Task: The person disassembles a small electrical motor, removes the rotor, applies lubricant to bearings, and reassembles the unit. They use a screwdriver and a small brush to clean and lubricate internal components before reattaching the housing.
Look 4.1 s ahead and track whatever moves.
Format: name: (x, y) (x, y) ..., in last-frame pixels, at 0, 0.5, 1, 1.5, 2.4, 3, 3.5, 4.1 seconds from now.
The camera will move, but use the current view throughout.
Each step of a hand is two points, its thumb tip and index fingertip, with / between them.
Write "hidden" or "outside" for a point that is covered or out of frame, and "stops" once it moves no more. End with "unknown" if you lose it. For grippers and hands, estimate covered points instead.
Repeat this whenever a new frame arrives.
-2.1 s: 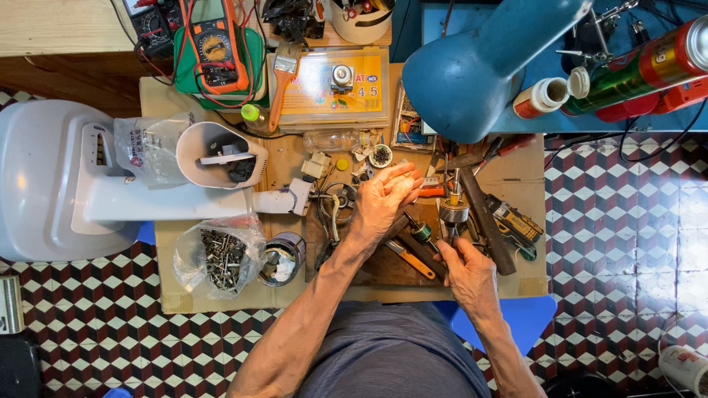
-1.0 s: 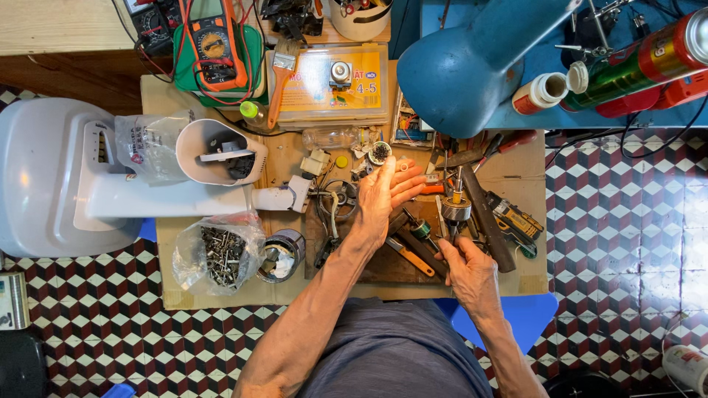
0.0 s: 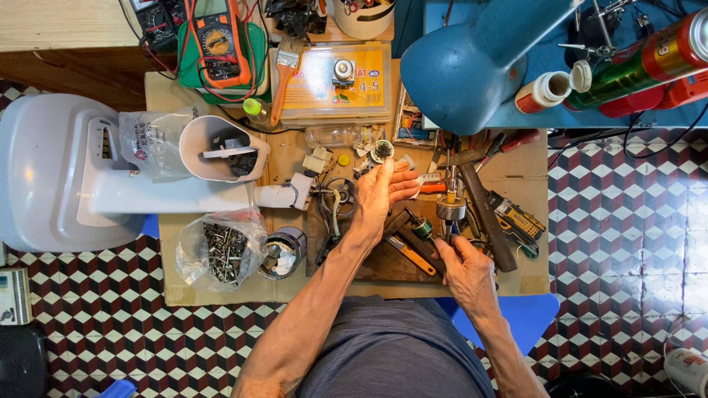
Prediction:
metal motor rotor with shaft: (451, 209) (452, 208) (452, 212) (445, 212) (528, 218) (485, 211) (405, 232) (402, 245)
left hand: (387, 160)/(404, 164) (385, 162)/(408, 160) (414, 189)/(417, 185) (408, 187)/(416, 182) (512, 102)/(504, 121) (406, 158)/(413, 170) (343, 236)/(362, 241) (395, 257)/(391, 268)
right hand: (439, 245)/(436, 247) (440, 243)/(437, 247) (441, 246)/(438, 251) (437, 248)/(437, 258) (510, 250)/(502, 257) (476, 243)/(472, 253) (406, 259)/(410, 261) (399, 269)/(403, 271)

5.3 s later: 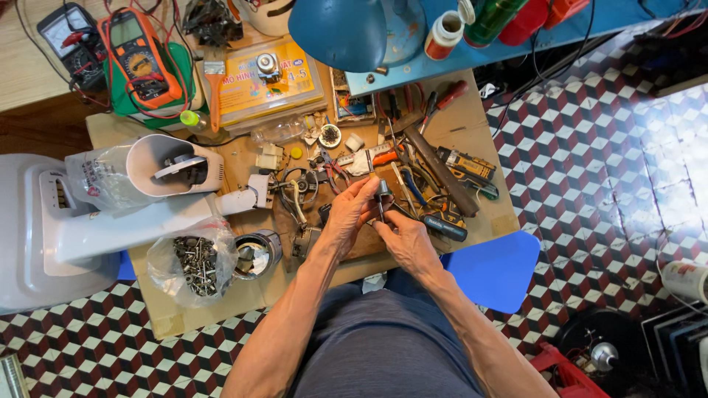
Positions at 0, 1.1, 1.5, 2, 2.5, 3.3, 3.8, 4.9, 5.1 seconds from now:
metal motor rotor with shaft: (383, 197) (372, 144) (355, 139) (353, 136) (331, 132) (353, 176) (356, 173) (372, 193) (367, 216)
left hand: (372, 183)/(380, 179) (362, 144)/(366, 144) (346, 138)/(352, 138) (346, 134)/(352, 136) (324, 126)/(329, 127) (372, 184)/(354, 159) (370, 177)/(350, 152) (342, 242)/(306, 227) (327, 250)/(286, 228)
right hand: (377, 224)/(381, 223) (392, 153)/(394, 141) (397, 156)/(401, 147) (398, 154)/(401, 145) (418, 164)/(416, 157) (383, 147)/(379, 150) (376, 172)/(375, 171) (413, 192)/(405, 194) (412, 215)/(404, 216)

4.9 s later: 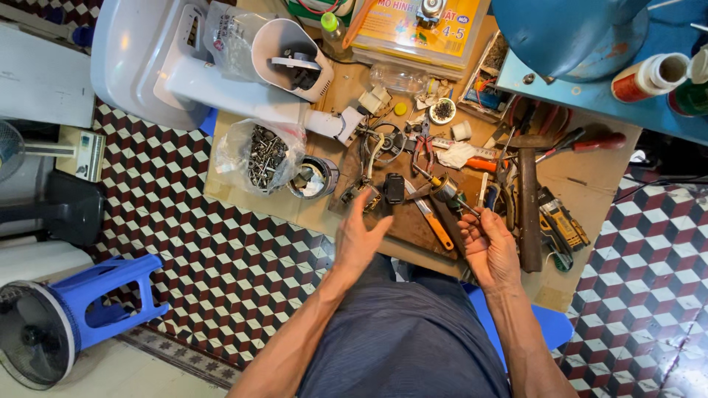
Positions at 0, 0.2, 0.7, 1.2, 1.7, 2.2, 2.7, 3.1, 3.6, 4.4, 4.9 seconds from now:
metal motor rotor with shaft: (447, 190) (428, 209) (414, 226) (395, 212) (387, 208) (379, 200) (377, 197) (376, 196) (373, 196) stops
motor stator with copper windings: (363, 199) (363, 201) (366, 195) (367, 190) (364, 188) (364, 187) (365, 185) (366, 185) (365, 186) (362, 184) (353, 182)
left hand: (392, 221)/(367, 188) (373, 218)/(348, 177) (372, 208)/(356, 178) (364, 200)/(357, 177) (365, 200)/(353, 174) (365, 200)/(353, 172) (364, 197)/(355, 170) (362, 195)/(355, 171) (361, 196)/(356, 171) (356, 193)/(351, 170) (354, 194)/(349, 163)
right hand: (489, 214)/(478, 211) (473, 234)/(463, 231) (452, 259)/(444, 257) (443, 242)/(433, 241) (434, 230)/(425, 229) (419, 214)/(412, 213) (416, 210)/(408, 208) (414, 208)/(406, 208) (416, 205)/(406, 204) (407, 213)/(398, 210) (410, 214)/(401, 210)

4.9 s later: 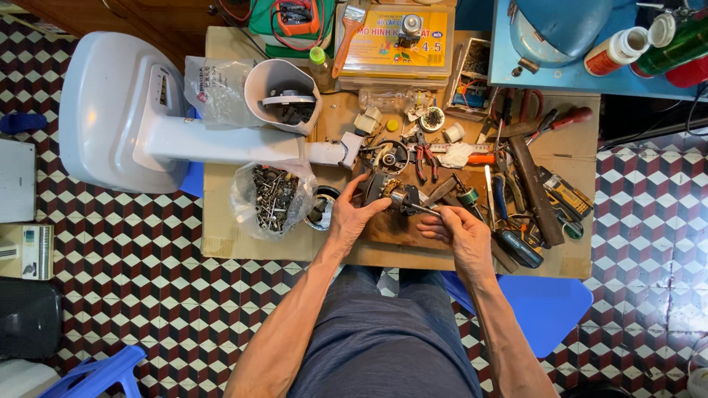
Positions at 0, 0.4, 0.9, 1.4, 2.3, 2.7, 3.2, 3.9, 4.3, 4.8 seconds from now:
metal motor rotor with shaft: (399, 201) (409, 199) (409, 194) (410, 194) (413, 188) (413, 183) (403, 180) (403, 173) (400, 169) (398, 167)
motor stator with copper windings: (382, 191) (385, 187) (385, 183) (387, 183) (395, 170) (392, 169) stops
left hand: (388, 202)/(371, 176) (396, 202)/(372, 170) (400, 199)/(372, 168) (401, 199)/(373, 169) (408, 183)/(380, 156) (404, 183)/(378, 151) (406, 182)/(379, 149) (394, 170)/(377, 152) (382, 165)/(377, 154) (381, 164)/(376, 154)
right hand: (448, 210)/(434, 209) (454, 217)/(441, 218) (454, 215)/(441, 215) (456, 212)/(442, 213) (452, 209)/(441, 206) (453, 205)/(442, 202) (446, 201)/(435, 201) (429, 179)/(434, 174) (421, 165)/(442, 185) (423, 163)/(443, 176)

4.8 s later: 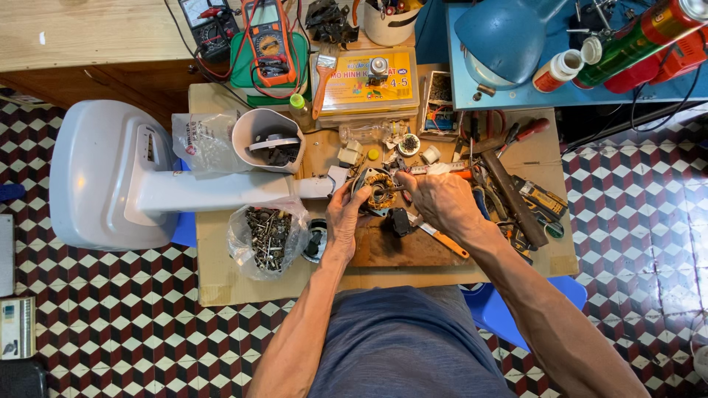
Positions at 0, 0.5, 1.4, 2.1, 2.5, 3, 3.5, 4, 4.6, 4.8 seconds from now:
metal motor rotor with shaft: (382, 190) (381, 188) (380, 186) (374, 184) (373, 173) (394, 169) (393, 169) (397, 170) stops
motor stator with copper windings: (375, 190) (376, 188) (375, 188) (372, 185) (374, 175) (393, 173) (391, 172) (395, 173) stops
thin flat metal file: (474, 201) (474, 201) (474, 201) (474, 201) (469, 200) (493, 160) (477, 136) (456, 143) (444, 150) (442, 148)
black box capacitor: (399, 221) (399, 220) (400, 220) (401, 217) (405, 214) stops
left hand: (366, 190)/(359, 181) (367, 188)/(358, 182) (366, 188)/(360, 181) (358, 181)/(362, 181) (360, 173)/(365, 176) (378, 164)/(378, 171) (377, 165)/(377, 172) (380, 164)/(381, 173) stops
right hand: (404, 184)/(424, 193) (402, 186)/(412, 190) (402, 180)/(415, 191) (521, 155)/(510, 170) (471, 219)/(478, 223) (476, 178)/(483, 182) (470, 144)/(477, 128) (429, 154)/(425, 154) (416, 158)/(413, 157) (419, 158)/(416, 156)

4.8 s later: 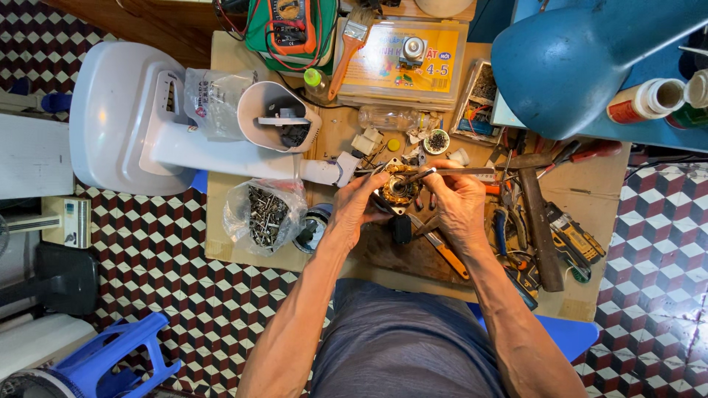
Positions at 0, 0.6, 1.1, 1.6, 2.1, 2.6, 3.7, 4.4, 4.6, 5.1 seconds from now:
metal motor rotor with shaft: (402, 184) (404, 184) (403, 184) (405, 185) (403, 183) (405, 184) (402, 187) (370, 230) (368, 231) (373, 222)
motor stator with copper windings: (398, 186) (399, 188) (400, 187) (402, 189) (400, 187) (402, 189) (399, 190) (364, 232) (361, 231) (364, 223)
thin flat metal file: (454, 171) (452, 166) (457, 170) (452, 161) (451, 166) (456, 170) (450, 172) (477, 221) stops
left hand: (380, 177)/(386, 176) (384, 175)/(388, 180) (383, 175)/(387, 179) (387, 175)/(391, 179) (384, 173)/(389, 180) (385, 176)/(387, 180) (383, 176)/(385, 181) (357, 230)/(349, 219) (355, 233)/(346, 222) (372, 223)/(346, 216)
right hand: (426, 174)/(425, 169) (427, 169)/(425, 166) (430, 173)/(428, 166) (427, 165)/(428, 162) (425, 169)/(426, 165) (430, 171)/(428, 169) (427, 174)/(425, 174) (416, 255)/(425, 218) (398, 240)/(392, 211) (406, 246)/(418, 218)

